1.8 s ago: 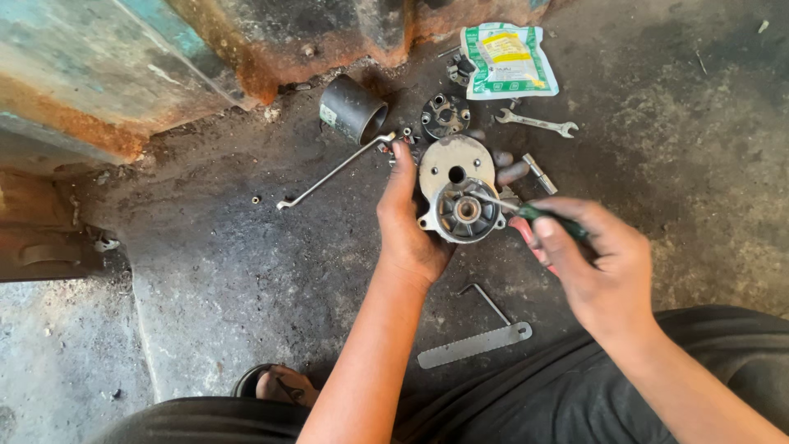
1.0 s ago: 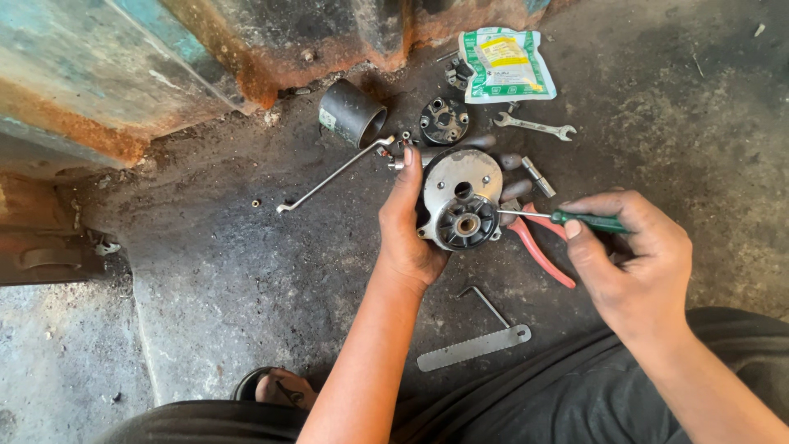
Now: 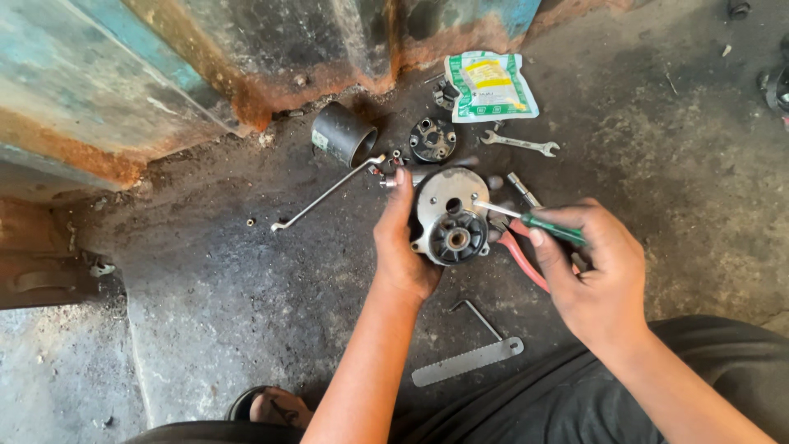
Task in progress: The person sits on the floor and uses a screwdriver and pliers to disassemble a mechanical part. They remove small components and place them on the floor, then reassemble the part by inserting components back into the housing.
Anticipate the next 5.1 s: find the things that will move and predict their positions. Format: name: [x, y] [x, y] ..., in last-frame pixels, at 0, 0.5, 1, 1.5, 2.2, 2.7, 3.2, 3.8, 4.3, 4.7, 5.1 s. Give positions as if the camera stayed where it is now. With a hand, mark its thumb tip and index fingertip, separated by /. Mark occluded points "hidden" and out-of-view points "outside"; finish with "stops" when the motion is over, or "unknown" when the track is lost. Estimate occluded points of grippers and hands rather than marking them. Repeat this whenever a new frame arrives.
round metal motor housing: [454, 218] [467, 225] [469, 237] [464, 211] [433, 234] [445, 239] [436, 249] [443, 252] stops
green-handled screwdriver: [530, 221] [547, 213] [543, 213] [543, 203] [540, 198] [523, 208] [485, 239] [486, 243] [485, 246] [486, 253] [481, 247]
left hand: [397, 170]/[457, 164] [430, 177]/[485, 180] [431, 183]/[482, 192] [451, 165]/[479, 184] [434, 243]/[414, 211] [448, 252]/[412, 211] [399, 245]/[403, 237] [411, 245]/[414, 236] [402, 261]/[404, 251] [405, 258]/[402, 249] [404, 249]/[401, 242]
right hand: [533, 233]/[545, 219] [563, 221]/[559, 203] [554, 221]/[547, 204] [552, 213]/[553, 197] [547, 206]/[548, 192] [528, 215]/[528, 201] [489, 250]/[487, 232] [485, 254]/[485, 236] [486, 257]/[486, 238] [481, 261]/[487, 247] [476, 259]/[478, 244]

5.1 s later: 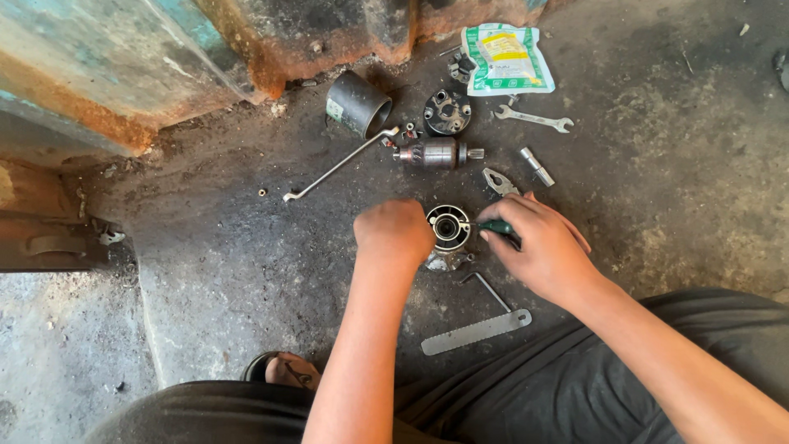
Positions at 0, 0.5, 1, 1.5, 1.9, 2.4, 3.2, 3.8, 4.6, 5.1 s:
round metal motor housing: [449, 234] [450, 234] [452, 235] [456, 237] [459, 265] hidden hidden hidden hidden hidden
green-handled screwdriver: [492, 226] [489, 228] [482, 230] [476, 227] [475, 220] [466, 219] [453, 217] [459, 217] [469, 221] [466, 221]
red-handled pliers: [518, 195] [518, 195] [518, 195] [518, 195] [518, 195] [518, 195] [536, 246] [567, 391] hidden [589, 395]
left hand: [413, 228]/[410, 222] [419, 225]/[410, 211] [429, 212]/[412, 210] [445, 231]/[436, 222] [462, 232]/[467, 215] [455, 249]/[452, 230] [464, 218]/[464, 186] [469, 217]/[465, 185] [478, 224]/[470, 188] [477, 221]/[468, 184]
right hand: [486, 238]/[489, 222] [482, 238]/[488, 226] [478, 239]/[486, 225] [475, 239]/[488, 223] [468, 235]/[481, 208] [454, 251]/[472, 190] [529, 263]/[565, 209] [536, 283]/[562, 170] [505, 301]/[522, 213] [504, 285]/[532, 222]

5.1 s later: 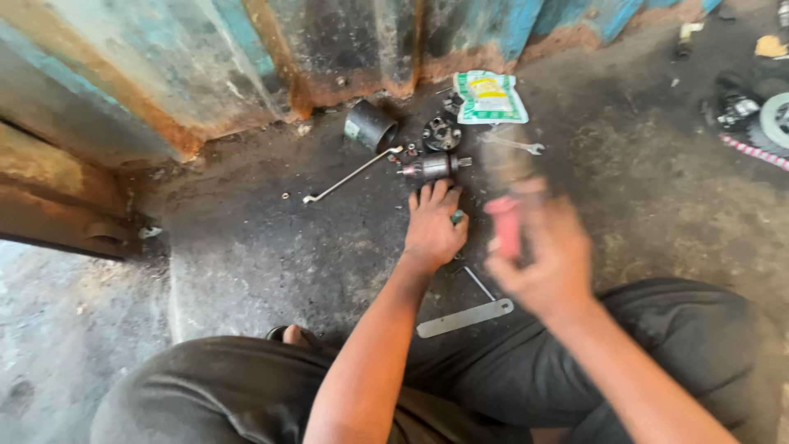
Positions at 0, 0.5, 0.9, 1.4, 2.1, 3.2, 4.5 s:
red-handled pliers: [509, 203] [470, 221] [465, 246] [468, 229] [490, 221] [501, 194] [541, 191]
right hand: [484, 248]/[502, 194] [481, 259]/[477, 188] [481, 284]/[475, 219] [482, 276]/[478, 201] [484, 265]/[491, 201] [503, 251]/[523, 184] [538, 239]/[554, 177]

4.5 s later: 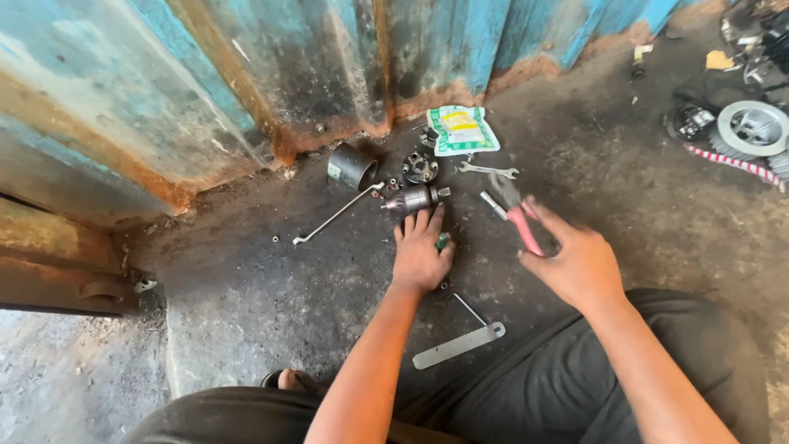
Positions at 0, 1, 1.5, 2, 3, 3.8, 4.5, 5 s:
round metal motor housing: hidden [434, 268] [435, 269] [430, 274] [428, 272] [429, 268] [452, 204] [459, 249]
green-handled screwdriver: [441, 242] hidden hidden hidden hidden hidden [440, 189] [490, 179]
red-handled pliers: [518, 213] [514, 211] [488, 256] [470, 260] [474, 282] [467, 275] [474, 239] [512, 220]
left hand: [451, 244]/[439, 204] [448, 236]/[433, 225] [451, 222]/[424, 222] [450, 221]/[430, 230] [446, 216]/[430, 225] [444, 219]/[433, 215] [424, 208]/[412, 192] [461, 237]/[445, 211]
right hand: [519, 259]/[526, 200] [511, 255]/[521, 201] [507, 298]/[494, 252] [487, 293]/[472, 256] [496, 291]/[480, 282] [468, 263]/[447, 270] [481, 263]/[465, 241] [507, 249]/[499, 225]

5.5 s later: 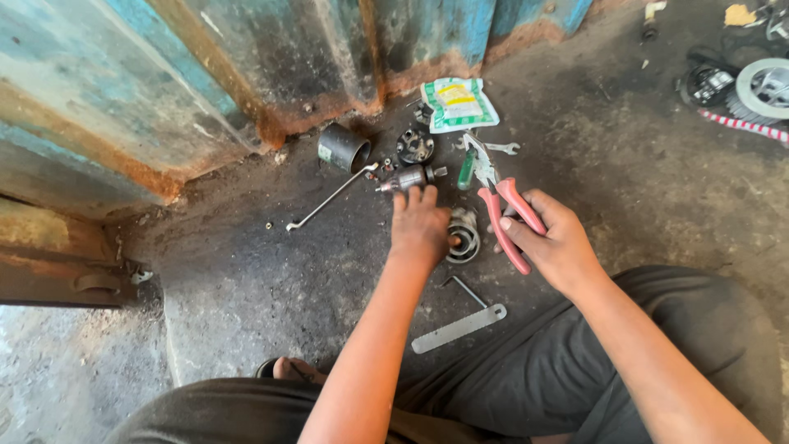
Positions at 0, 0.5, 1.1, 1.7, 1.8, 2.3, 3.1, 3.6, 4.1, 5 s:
green-handled screwdriver: [467, 165] [450, 166] [433, 199] [486, 284] [486, 284] [470, 292] [505, 233] stops
red-handled pliers: [499, 197] [486, 190] [538, 206] stops
left hand: [457, 245]/[444, 220] [456, 173]/[454, 189] [432, 205]/[426, 189] [477, 189]/[481, 197] [478, 196]/[479, 198] [456, 257]/[456, 206] [450, 258]/[454, 210] [450, 255]/[453, 213] [450, 254]/[451, 217] [465, 260]/[434, 223]
right hand: [503, 221]/[507, 215] [494, 217]/[503, 212] [532, 231]/[553, 208] [498, 220]/[493, 203] [499, 234]/[497, 222] [496, 298]/[485, 288] [516, 250]/[523, 232] [515, 244]/[521, 234] [510, 244]/[518, 233] [509, 250]/[520, 227]

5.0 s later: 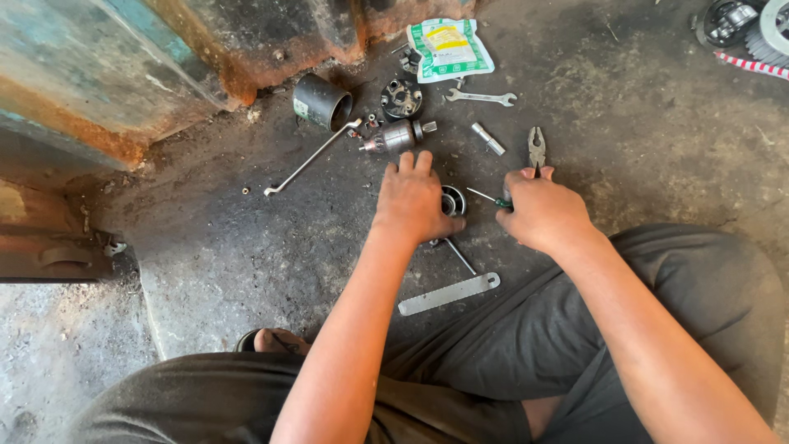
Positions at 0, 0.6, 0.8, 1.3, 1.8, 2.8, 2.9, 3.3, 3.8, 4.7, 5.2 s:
round metal motor housing: [450, 203] [452, 212] [453, 212] [458, 201] [473, 169] [480, 167] [481, 166] [499, 155] [495, 161] [491, 159] [488, 161]
green-handled screwdriver: [497, 201] [496, 201] [496, 201] [493, 197] [507, 188] [494, 199] [494, 198] [505, 191] [506, 195] stops
left hand: [458, 228]/[425, 187] [443, 224]/[444, 192] [438, 215]/[444, 196] [443, 216]/[458, 185] [485, 195]/[470, 140] [485, 196]/[479, 138] [484, 194]/[480, 139] [464, 161]/[453, 114] [434, 141]/[452, 108] [456, 164]/[453, 116] [479, 186]/[470, 104]
right hand: [506, 216]/[519, 190] [506, 218]/[516, 200] [505, 218]/[516, 201] [496, 201]/[508, 196] [495, 144]/[485, 178] [512, 131]/[461, 164] [513, 130]/[459, 163] [534, 113]/[482, 155] [521, 126]/[479, 157] [521, 126]/[476, 154] [513, 134]/[475, 157]

